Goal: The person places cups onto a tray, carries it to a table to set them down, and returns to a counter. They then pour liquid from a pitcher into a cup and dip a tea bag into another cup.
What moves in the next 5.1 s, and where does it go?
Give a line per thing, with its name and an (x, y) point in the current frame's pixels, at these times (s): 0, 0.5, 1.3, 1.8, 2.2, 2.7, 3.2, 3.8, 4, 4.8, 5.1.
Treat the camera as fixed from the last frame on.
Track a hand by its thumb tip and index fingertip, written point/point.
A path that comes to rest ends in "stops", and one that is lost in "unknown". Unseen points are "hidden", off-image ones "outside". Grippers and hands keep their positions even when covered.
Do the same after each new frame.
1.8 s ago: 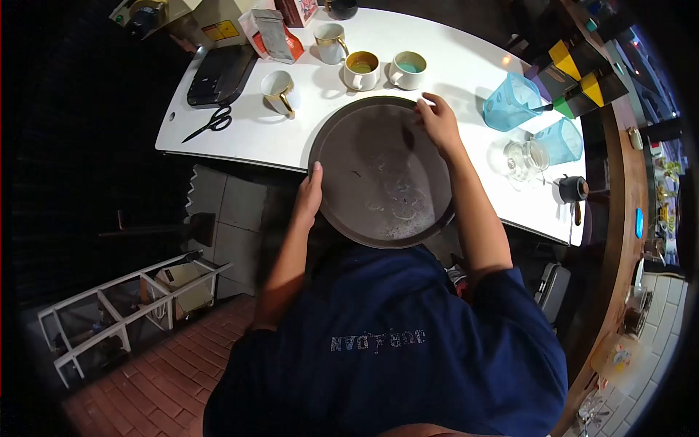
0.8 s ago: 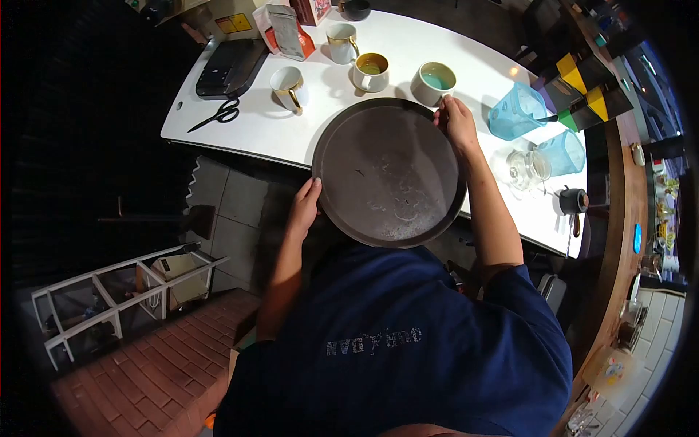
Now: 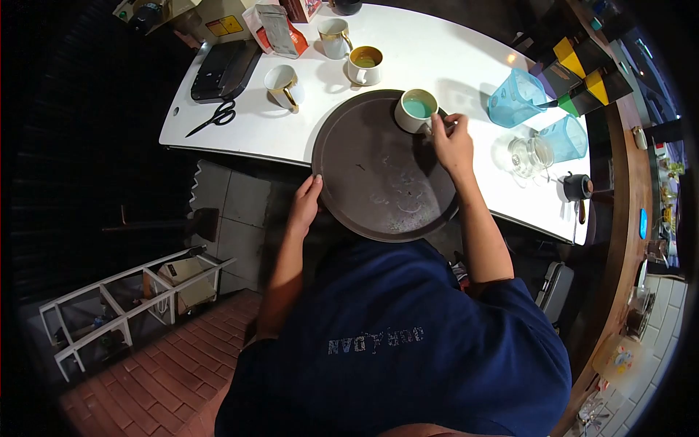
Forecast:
round dark brown serving tray: (387, 166) (385, 166) (385, 166) (389, 164) (391, 165) (392, 165) (395, 170) (297, 235) (231, 261) (111, 222) (93, 182)
white mug with yellow inside: (365, 64) (363, 64) (361, 104) (381, 173) (380, 180) stops
left hand: (319, 173)/(324, 170) (296, 191)/(307, 190) (300, 187)/(308, 189) (318, 173)/(327, 180) (319, 170)/(325, 174) (320, 174)/(324, 171) (314, 184)/(314, 183) (229, 272)/(232, 267) (191, 293)/(197, 287) (109, 257)/(116, 247) (90, 220)/(95, 210)
right hand: (437, 115)/(449, 120) (354, 71)/(358, 75) (383, 115)/(383, 129) (406, 185)/(403, 201) (403, 193)/(400, 205) (448, 122)/(459, 123) (446, 120)/(454, 123) (343, 152)/(339, 157) (273, 174)/(274, 178) (136, 163)/(140, 162) (121, 131)/(125, 132)

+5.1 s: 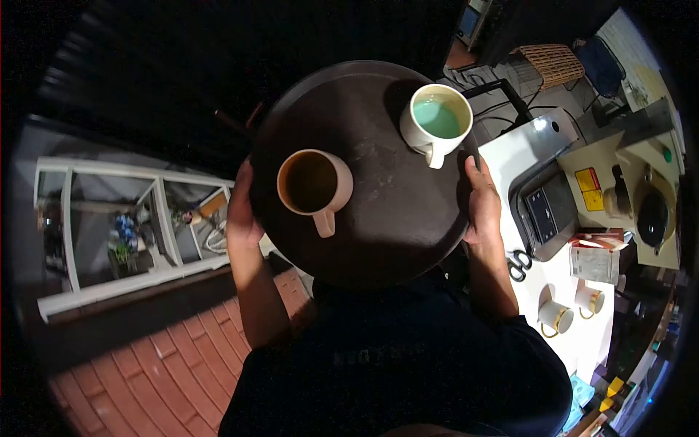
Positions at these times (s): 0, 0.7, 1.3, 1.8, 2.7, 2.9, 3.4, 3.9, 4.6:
round dark brown serving tray: (364, 174) (395, 38) (482, 13) (513, 13) (562, 26) (569, 33) (592, 49) (608, 68) (641, 137)
left hand: (247, 162)/(265, 146) (349, 7)/(363, 6) outside outside (563, 15)/(566, 22) (571, 19)/(573, 26) (587, 35)/(588, 43) (609, 63)/(609, 69) (639, 128)/(637, 133)
right hand: (473, 155)/(458, 143) (486, 99)/(491, 107) (525, 87)/(531, 95) (533, 69)/(539, 85) (570, 62)/(571, 76) (575, 73)/(575, 88) (603, 84)/(604, 94) (610, 94)/(611, 105) (639, 166)/(638, 175)

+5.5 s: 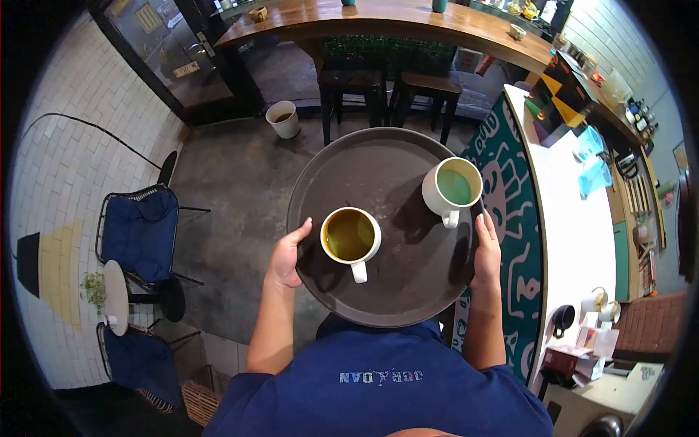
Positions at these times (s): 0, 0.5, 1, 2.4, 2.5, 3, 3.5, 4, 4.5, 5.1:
round dark brown serving tray: (384, 227) (334, 152) (227, 211) (128, 312) (125, 315) (120, 323) (116, 330) (117, 326) (116, 324) (107, 318)
white mug with teal inside: (452, 188) (452, 188) (452, 188) (100, 290) (98, 294) (82, 301) (97, 278) (114, 271) (117, 269) (109, 272)
left hand: (307, 217)/(332, 222) (262, 187)/(280, 179) (200, 272)/(206, 250) (134, 353)/(132, 341) (131, 354)/(129, 343) unknown
right hand: (481, 215)/(472, 201) (397, 103)/(393, 99) (248, 137)/(247, 125) (101, 287)/(107, 292) (99, 291)/(106, 295) (85, 296)/(90, 300) (101, 275)/(105, 278) (115, 271)/(119, 273) (117, 269)/(121, 271) (89, 297)/(90, 297)

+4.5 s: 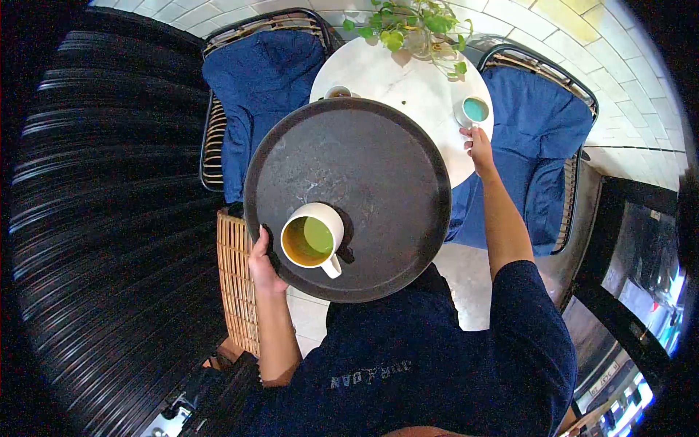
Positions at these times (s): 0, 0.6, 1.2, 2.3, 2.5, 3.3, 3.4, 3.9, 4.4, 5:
round dark brown serving tray: (347, 199) (363, 189) (398, 199) (286, 281) (287, 281) (298, 270) (303, 269) (406, 300) (456, 424) outside
white mug with yellow inside: (312, 235) (312, 235) (405, 168) (401, 143) (399, 145) stops
left hand: (261, 226)/(279, 213) (277, 209)/(301, 195) (309, 195)/(336, 184) (241, 302)/(246, 296) (242, 305)/(248, 296) (245, 287)/(254, 280) (248, 280)/(257, 276) (342, 283)/(362, 271) (470, 413)/(482, 402) outside
right hand: (474, 123)/(465, 126) (447, 196)/(446, 191) (415, 250)/(407, 262) (407, 161)/(401, 167) (406, 160)/(399, 166) (410, 164)/(416, 160) (420, 172)/(429, 169) (454, 337)/(441, 324) outside/(436, 435) outside

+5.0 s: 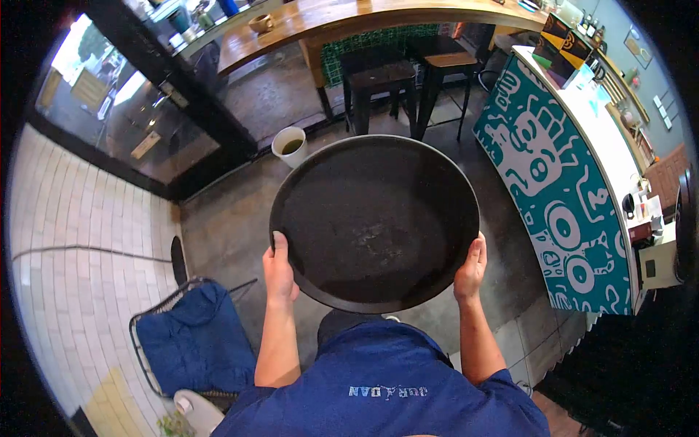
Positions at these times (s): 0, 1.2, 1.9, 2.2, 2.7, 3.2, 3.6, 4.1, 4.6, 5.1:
round dark brown serving tray: (375, 224) (351, 58) (329, 106) (296, 154) (274, 170) (271, 169) (277, 196) (250, 211) (291, 168) (334, 117)
teal paper cup: hidden (359, 1) (337, 20) (316, 90) (285, 112) (273, 111) (284, 109) (287, 115) (291, 165) (326, 131)
left hand: (277, 229)/(296, 227) (307, 61)/(309, 80) (292, 125)/(288, 136) (262, 184)/(259, 194) (248, 206)/(245, 211) (258, 203)/(250, 205) (262, 233)/(266, 244) (253, 260)/(253, 252) (269, 218)/(274, 207) (301, 155)/(307, 147)
right hand: (479, 238)/(465, 223) outside (328, 9)/outside (300, 80)/(295, 66) (266, 104)/(272, 103) (253, 98)/(259, 106) (266, 99)/(268, 105) (266, 112)/(261, 103) (278, 153)/(260, 137) (329, 101)/(309, 85)

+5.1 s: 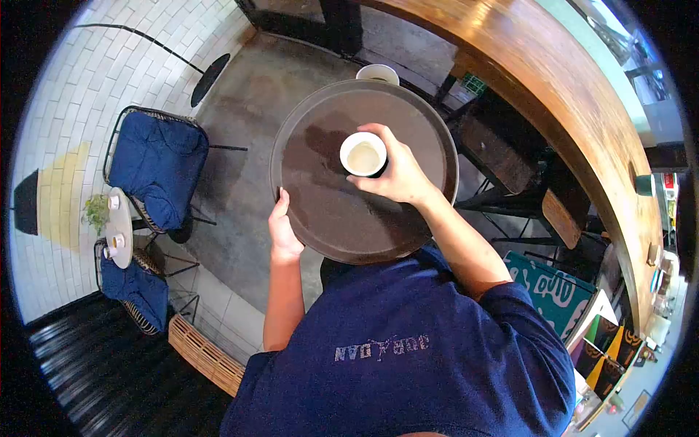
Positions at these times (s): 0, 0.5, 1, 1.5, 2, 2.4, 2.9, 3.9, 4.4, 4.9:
round dark brown serving tray: (364, 172) (428, 186) (453, 205) (491, 218) (466, 224) (378, 219) (286, 211) (249, 135) (225, 146) (220, 135)
teal paper cup: (364, 155) (444, 197) stops
teal paper cup: (644, 186) (644, 186) (644, 186) (644, 178) (650, 170) (574, 156) (390, 103) (384, 45) (276, 72) (206, 153)
left hand: (283, 186)/(304, 175) (347, 197)/(365, 184) (375, 206)/(390, 194) (430, 248)/(437, 229) (404, 271)/(415, 250) (310, 275)/(321, 251) (234, 270)/(243, 250) (200, 195)/(210, 181) (187, 203)/(196, 188) (185, 194)/(194, 175)
right hand: (355, 173)/(362, 128) (441, 207)/(472, 128) (630, 208)/(637, 212) (636, 167)/(646, 180) (645, 164)/(652, 160) (555, 172)/(573, 135) (376, 111)/(386, 91) (382, 35)/(376, 39) (262, 94)/(269, 50) (212, 167)/(193, 140)

